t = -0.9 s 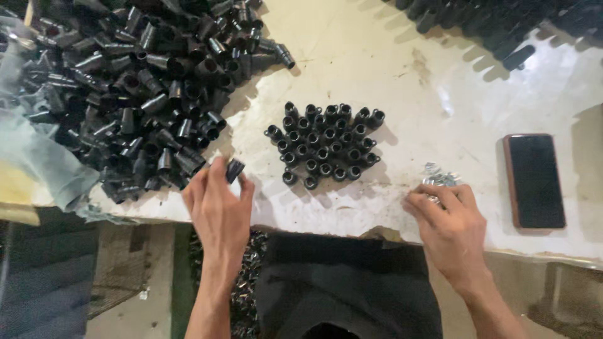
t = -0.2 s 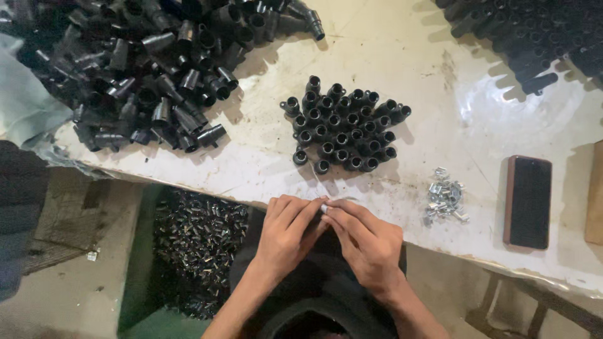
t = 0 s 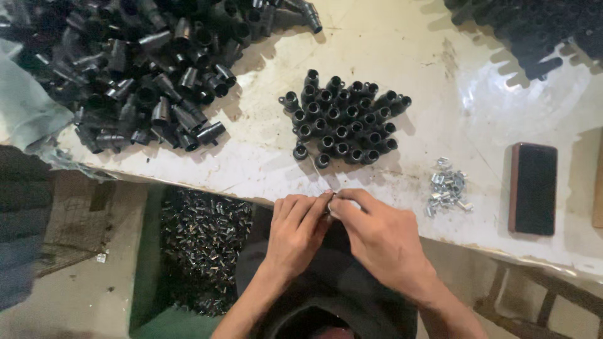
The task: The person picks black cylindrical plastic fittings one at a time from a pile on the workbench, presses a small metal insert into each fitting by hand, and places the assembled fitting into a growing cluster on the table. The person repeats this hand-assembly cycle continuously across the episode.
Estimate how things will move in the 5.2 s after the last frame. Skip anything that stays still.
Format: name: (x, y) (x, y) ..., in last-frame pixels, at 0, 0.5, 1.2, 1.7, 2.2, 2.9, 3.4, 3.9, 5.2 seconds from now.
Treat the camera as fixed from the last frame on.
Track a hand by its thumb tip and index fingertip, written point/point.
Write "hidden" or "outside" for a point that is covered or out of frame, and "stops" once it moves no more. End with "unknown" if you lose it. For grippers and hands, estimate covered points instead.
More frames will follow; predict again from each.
black plastic fitting: (330, 203) (289, 144) stops
black plastic fitting: (210, 133) (206, 130) (326, 206) (311, 199) (297, 116) stops
black plastic fitting: hidden hidden hidden hidden hidden (308, 200) (328, 200) (331, 207) (284, 122)
black plastic fitting: hidden hidden hidden hidden hidden (272, 103) (272, 103) (272, 103) (334, 199)
small metal insert: hidden hidden (335, 201) (314, 197) hidden hidden hidden hidden hidden
small metal insert: hidden hidden hidden hidden hidden (373, 197) (332, 204) (332, 204) hidden
left hand: (327, 218)/(326, 193) (239, 156)/(239, 130) (327, 215)/(324, 193) (310, 203)/(303, 182) (231, 95)/(218, 78) (319, 203)/(301, 180) (335, 210)/(326, 185) (318, 211)/(319, 187) (332, 217)/(331, 190)
right hand: (343, 220)/(337, 206) (422, 182)/(440, 162) (344, 211)/(346, 203) (378, 205)/(392, 190) (419, 186)/(423, 176) (377, 205)/(382, 194) (340, 213)/(342, 204) (349, 215)/(362, 192) (343, 212)/(343, 195)

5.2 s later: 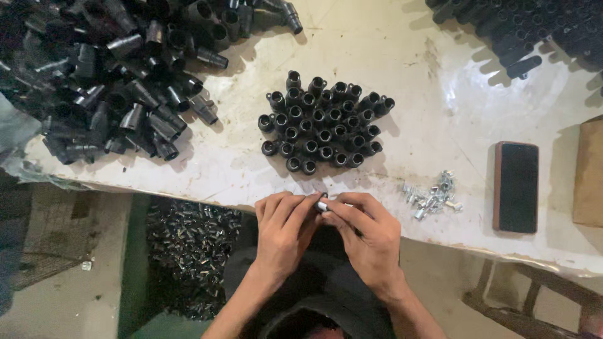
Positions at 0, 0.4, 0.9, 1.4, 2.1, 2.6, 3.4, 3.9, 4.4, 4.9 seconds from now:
black plastic fitting: (318, 202) (324, 208) (251, 145) stops
black plastic fitting: (204, 110) (204, 110) (198, 101) (326, 211) (288, 200) (264, 109) stops
black plastic fitting: hidden hidden hidden hidden hidden hidden (318, 212) (239, 161) (252, 159) (252, 159)
black plastic fitting: hidden hidden hidden hidden hidden hidden hidden hidden (264, 205) (327, 224)
small metal insert: hidden hidden hidden (333, 207) (292, 195) hidden hidden hidden hidden hidden
small metal insert: hidden hidden hidden hidden hidden hidden (322, 214) (239, 158) hidden hidden
small metal insert: hidden hidden hidden hidden hidden hidden hidden (413, 213) (391, 198) (381, 221)
left hand: (318, 219)/(316, 193) (316, 218)/(317, 195) (194, 127)/(204, 99) (326, 229)/(319, 204) (297, 205)/(287, 180) (177, 135)/(159, 115) (318, 228)/(311, 202) (238, 183)/(222, 158) (271, 191)/(258, 185) (333, 232)/(334, 203)
right hand: (328, 215)/(328, 198) (337, 222)/(340, 204) (395, 199)/(398, 186) (341, 220)/(339, 202) (363, 217)/(385, 190) (395, 207)/(400, 194) (334, 223)/(327, 213) (401, 217)/(415, 200) (393, 209)/(400, 200) (378, 224)/(385, 214)

